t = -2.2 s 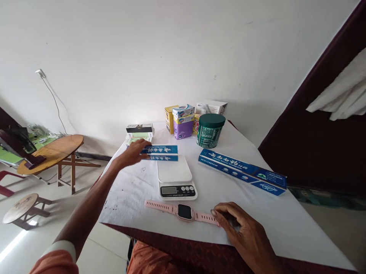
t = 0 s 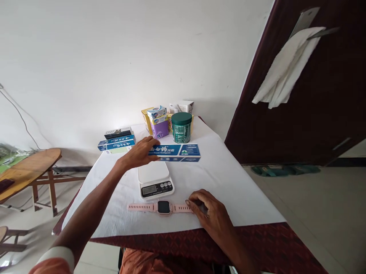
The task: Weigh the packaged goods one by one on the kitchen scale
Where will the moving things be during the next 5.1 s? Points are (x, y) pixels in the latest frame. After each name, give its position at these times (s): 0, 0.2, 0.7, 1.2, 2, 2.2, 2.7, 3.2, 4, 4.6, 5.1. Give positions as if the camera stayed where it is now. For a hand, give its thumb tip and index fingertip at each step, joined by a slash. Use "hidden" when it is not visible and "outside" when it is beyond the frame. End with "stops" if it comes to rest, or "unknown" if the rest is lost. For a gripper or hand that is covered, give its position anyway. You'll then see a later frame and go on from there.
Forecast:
dark blue toothpaste box: (173, 153) (153, 162) (148, 165) (147, 167) (116, 137) (115, 137) (116, 136) (113, 137) stops
green lidded can: (181, 127) (181, 127) (181, 127) (181, 127) (181, 127) (181, 127) (181, 127) (181, 127) (178, 126) (145, 151) (146, 154)
left hand: (160, 157)/(161, 147) (143, 167)/(145, 158) (142, 172)/(142, 155) (142, 173)/(145, 162) (111, 141)/(114, 134) (112, 141)/(115, 134) (113, 141)/(116, 131) (172, 130)/(168, 115) (183, 126)/(170, 108) (150, 154)/(138, 132) (146, 149)/(133, 130)

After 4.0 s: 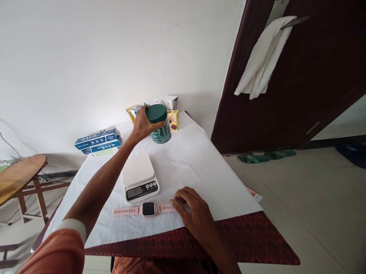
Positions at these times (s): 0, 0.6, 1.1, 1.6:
green lidded can: (158, 124) (124, 154) (125, 157) (126, 156)
left hand: (164, 124)/(149, 106) (129, 156)/(116, 134) (122, 153)/(110, 133) (132, 157)/(117, 134)

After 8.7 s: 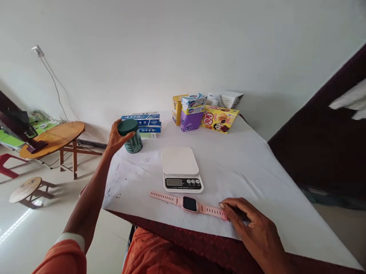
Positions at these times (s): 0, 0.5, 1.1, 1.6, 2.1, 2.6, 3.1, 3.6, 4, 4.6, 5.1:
white and blue soap box: (194, 101) (194, 101) (198, 97) (199, 98) (189, 148) (180, 162) (182, 161) (154, 107) (149, 109) (127, 120) (128, 119)
left hand: (133, 133)/(123, 120) (163, 122)/(151, 95) (205, 109)/(194, 92) (204, 105)/(195, 96) (193, 160)/(185, 145) (181, 173)/(178, 155) (184, 170)/(182, 156) (157, 111)/(152, 105) (154, 110)/(147, 106) (132, 121)/(124, 117) (134, 128)/(122, 115)
right hand: (224, 204)/(223, 208) (228, 202)/(227, 211) (233, 205)/(230, 211) (233, 205)/(231, 213) (229, 204)/(227, 210) stops

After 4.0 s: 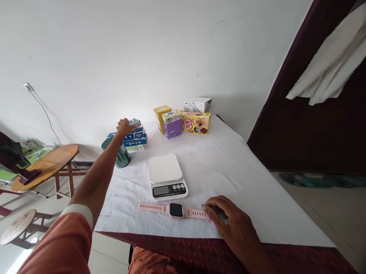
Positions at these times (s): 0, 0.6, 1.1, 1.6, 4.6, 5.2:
white and blue soap box: (132, 125) (112, 138) (113, 137) (110, 139) stops
small yellow soap box: (172, 116) (172, 116) (172, 116) (172, 116) (155, 148) (134, 127)
left hand: (136, 125)/(130, 122) (115, 139)/(109, 135) (118, 145)/(107, 134) (112, 148)/(105, 133) (157, 154)/(150, 146) (138, 129)/(131, 126)

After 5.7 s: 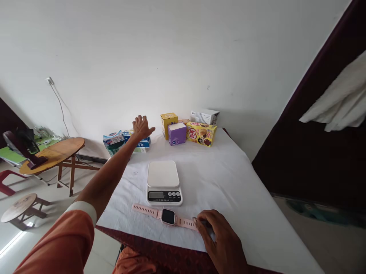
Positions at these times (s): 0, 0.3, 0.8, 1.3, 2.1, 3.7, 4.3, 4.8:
purple and white box: (177, 134) (177, 134) (180, 134) (169, 151) (162, 166) (138, 158) stops
tall yellow WATER box: (169, 123) (169, 123) (169, 123) (169, 123) (169, 123) (173, 124) (172, 126) (164, 132)
left hand: (155, 129)/(148, 120) (179, 136)/(174, 128) (183, 136)/(176, 128) (169, 147)/(162, 141) (161, 168)/(156, 150) (180, 127)/(171, 111) (175, 126)/(169, 116) (164, 132)/(157, 118)

